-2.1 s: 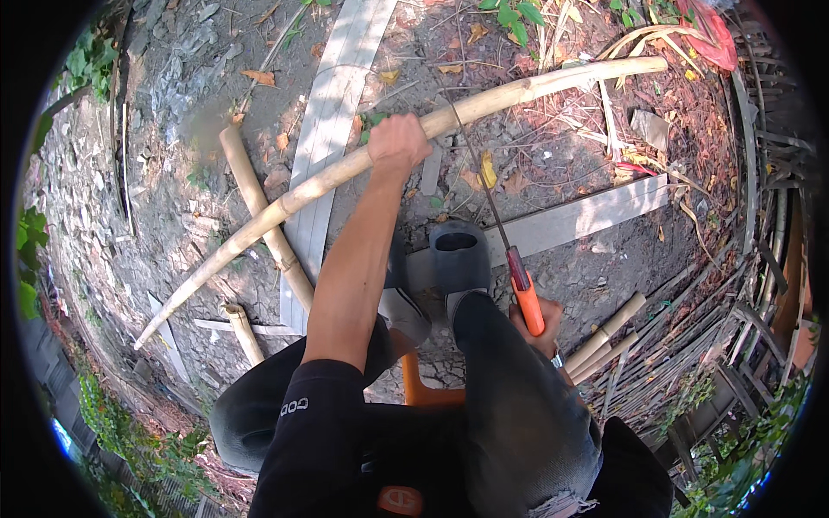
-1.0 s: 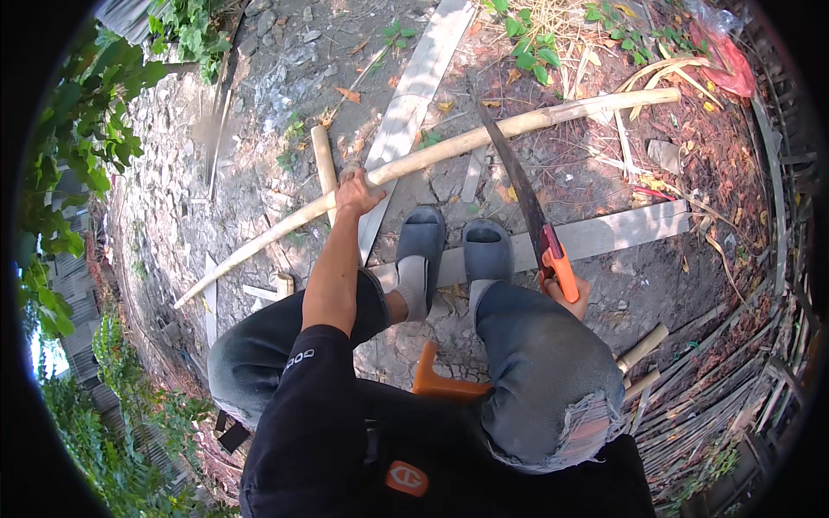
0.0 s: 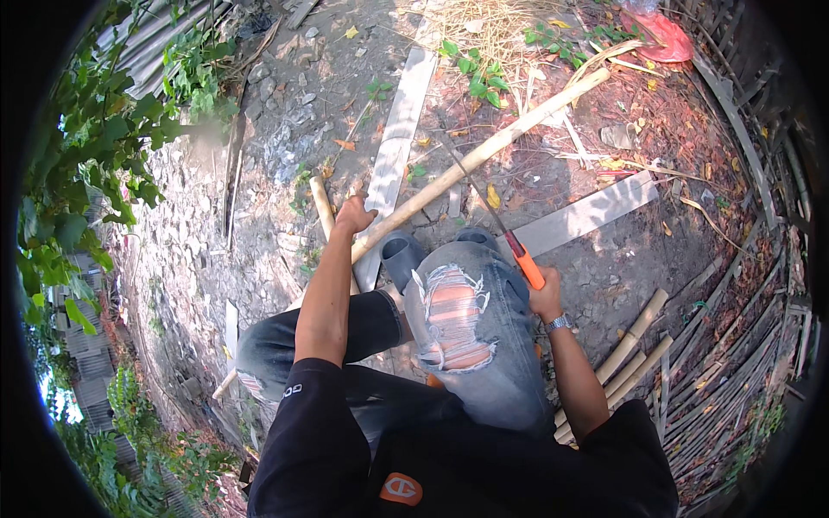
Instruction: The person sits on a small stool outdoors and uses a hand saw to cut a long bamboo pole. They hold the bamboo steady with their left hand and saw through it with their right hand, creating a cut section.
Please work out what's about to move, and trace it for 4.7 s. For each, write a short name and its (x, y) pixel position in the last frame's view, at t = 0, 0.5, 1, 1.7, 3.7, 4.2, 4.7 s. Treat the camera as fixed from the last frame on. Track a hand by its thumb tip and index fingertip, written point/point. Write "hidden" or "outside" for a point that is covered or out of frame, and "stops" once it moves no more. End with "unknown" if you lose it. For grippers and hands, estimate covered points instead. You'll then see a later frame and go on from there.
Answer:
hand saw with orange handle: (497, 220) (494, 221) (501, 208) (494, 213) (504, 242) (500, 219) (487, 198)
long bamboo pole: (404, 211) (416, 202) (420, 209) (405, 210) (424, 206) stops
left hand: (379, 212)/(367, 195) (451, 202)/(436, 172) (452, 191)/(437, 190) (421, 213)/(404, 207) (451, 189)/(443, 187) stops
right hand: (522, 278)/(526, 281) (519, 281)/(521, 283) (524, 259)/(522, 250) (513, 267)/(517, 269) (522, 301)/(525, 305) (518, 268)/(517, 267) (507, 249)/(509, 249)

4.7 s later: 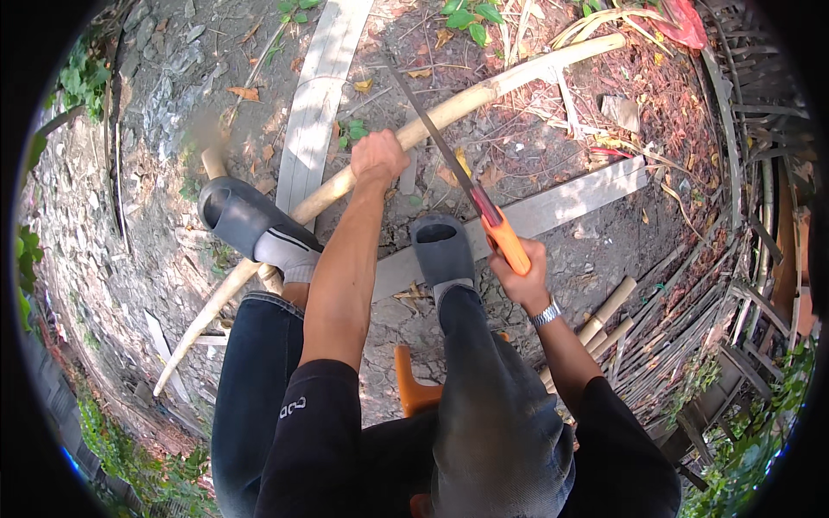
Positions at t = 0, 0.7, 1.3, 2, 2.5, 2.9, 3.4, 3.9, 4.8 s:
hand saw with orange handle: (466, 181) (478, 238) (496, 187) (483, 207) (495, 252) (468, 193) (510, 223) (462, 165) (481, 197)
left hand: (397, 150)/(388, 144) (395, 146)/(387, 145) (404, 155)/(397, 151) (400, 172)/(377, 154) (386, 164)/(377, 162) (384, 167)/(375, 162) (387, 160)/(378, 156) (382, 158)/(373, 152) (388, 161)/(378, 156)
right hand: (496, 258)/(496, 256) (510, 318)/(511, 317) (510, 264)/(513, 259) (503, 285)/(511, 287) (511, 325)/(516, 331) (490, 272)/(495, 275) (531, 312)/(537, 317) (491, 239)/(497, 245) (509, 278)/(513, 285)

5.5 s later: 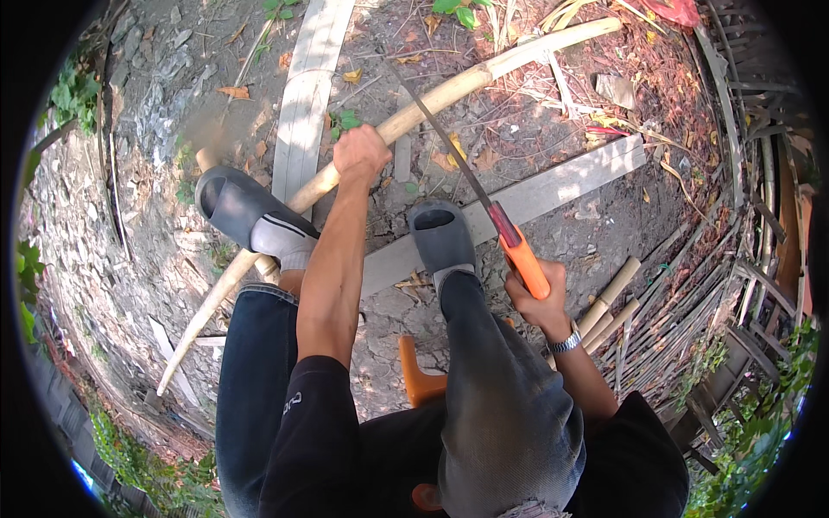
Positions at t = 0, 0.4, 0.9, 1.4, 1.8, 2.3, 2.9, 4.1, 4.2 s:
hand saw with orange handle: (482, 196) (466, 188) (441, 132) (468, 202) (450, 140) (451, 133) (461, 187) (461, 188) (444, 131)
long bamboo pole: (350, 161) (339, 165) (358, 159) (339, 157) (344, 159) (344, 162) (329, 155) (340, 155) (349, 153)
left hand: (374, 151)/(366, 145) (363, 153)/(356, 147) (382, 155)/(374, 147) (362, 144)/(353, 141) (369, 152)/(360, 147) (370, 145)/(361, 139) (360, 142)/(349, 137) (365, 146)/(357, 141) (366, 146)/(358, 140)
right hand: (502, 267)/(508, 271) (496, 270)/(503, 275) (463, 216)/(469, 215) (493, 287)/(500, 284) (481, 218)/(488, 220) (485, 201)/(490, 198) (493, 266)/(492, 258) (491, 271)/(498, 269) (484, 254)/(491, 253)

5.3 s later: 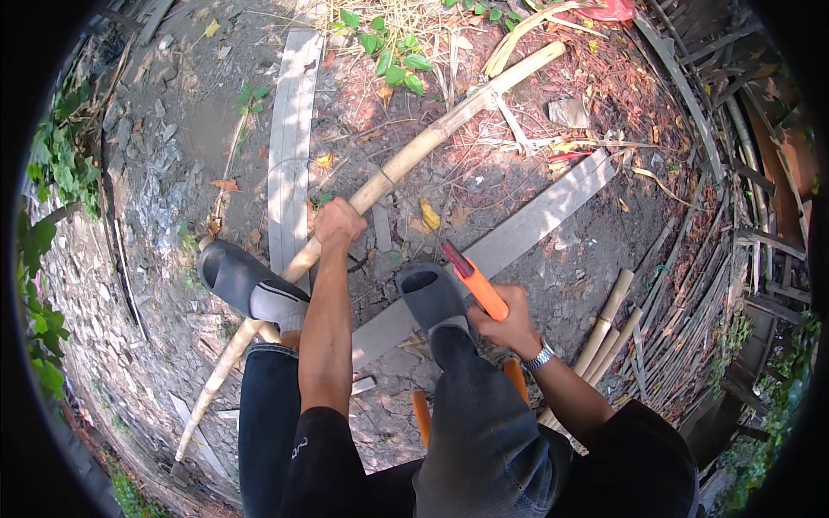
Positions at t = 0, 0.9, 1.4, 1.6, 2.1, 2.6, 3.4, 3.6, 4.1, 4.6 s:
hand saw with orange handle: (435, 233) (437, 224) (454, 252) (427, 225) (461, 260) (438, 220) (453, 257) (435, 221) (411, 186) (482, 153)
left hand: (351, 221)/(345, 217) (358, 217)/(355, 212) (367, 219)/(363, 210) (360, 227)/(358, 220) (362, 221)/(357, 215) (367, 213)/(359, 209) (354, 213)/(347, 207) (360, 214)/(354, 207) (355, 207)/(350, 205) (359, 212)/(349, 207)
right hand: (473, 303)/(480, 304) (475, 293)/(478, 295) (482, 309)/(493, 317) (467, 292)/(475, 298) (488, 321)/(494, 325) (493, 325)/(499, 327) (480, 311)/(487, 313) (477, 298)/(481, 300) (460, 253)/(472, 246) (518, 270)/(535, 261)

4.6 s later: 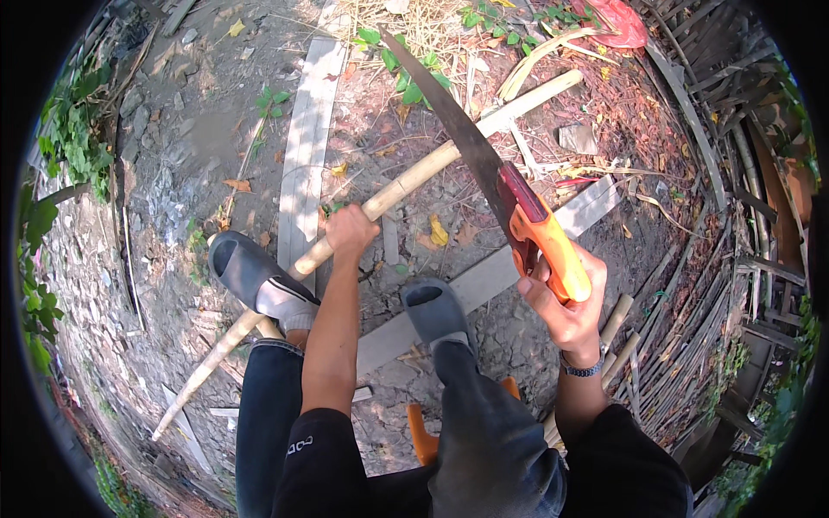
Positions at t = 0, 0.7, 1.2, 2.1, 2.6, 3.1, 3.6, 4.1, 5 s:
hand saw with orange handle: (492, 175) (456, 255) (453, 255) (452, 252) (451, 259) (452, 259) (505, 316) (468, 277) (506, 271)
left hand: (367, 224)/(357, 219) (385, 229)/(368, 219) (384, 226)/(364, 220) (383, 226)/(363, 217) (380, 226)/(364, 217) (375, 222)/(365, 218) stops
right hand: (521, 287)/(538, 280) (485, 330)/(490, 321) (479, 323)/(481, 317) (482, 321)/(484, 317) (476, 335)/(479, 323) (478, 331)/(481, 331) (528, 380)/(535, 387) (497, 344)/(499, 350) (525, 347)/(523, 354)

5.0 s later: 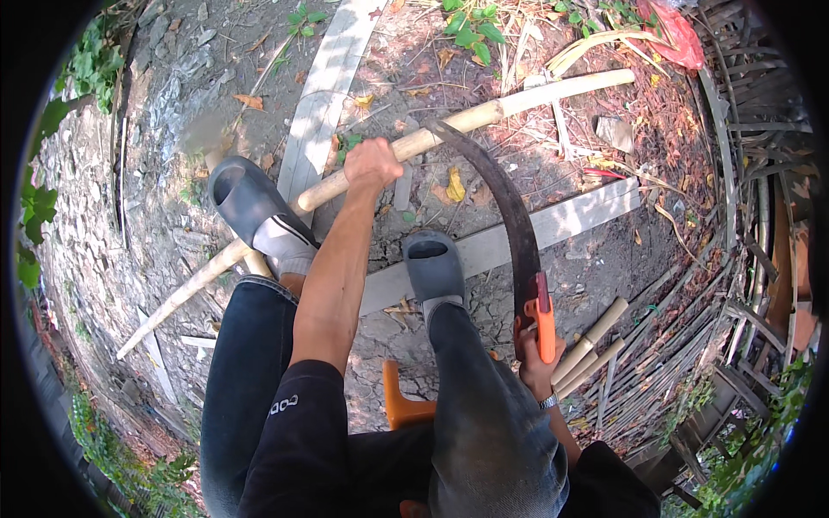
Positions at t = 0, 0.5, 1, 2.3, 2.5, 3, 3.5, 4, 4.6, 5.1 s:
hand saw with orange handle: (522, 243) (456, 143) (461, 181) (465, 211) (469, 214) (458, 167) (443, 156) (449, 175) (470, 214) (465, 152)
long bamboo pole: (355, 175) (357, 181) (357, 180) (357, 179) (355, 178) (363, 181) (358, 182) (356, 179) (357, 175) (374, 172)
right hand: (524, 327)/(521, 334) (466, 214)/(465, 207) (472, 251)/(471, 242) (477, 284)/(478, 290) (479, 279)/(479, 283) (473, 253)/(471, 252) (462, 224)/(461, 227) (467, 255)/(466, 261) (484, 277)/(483, 282) (473, 240)/(475, 246)

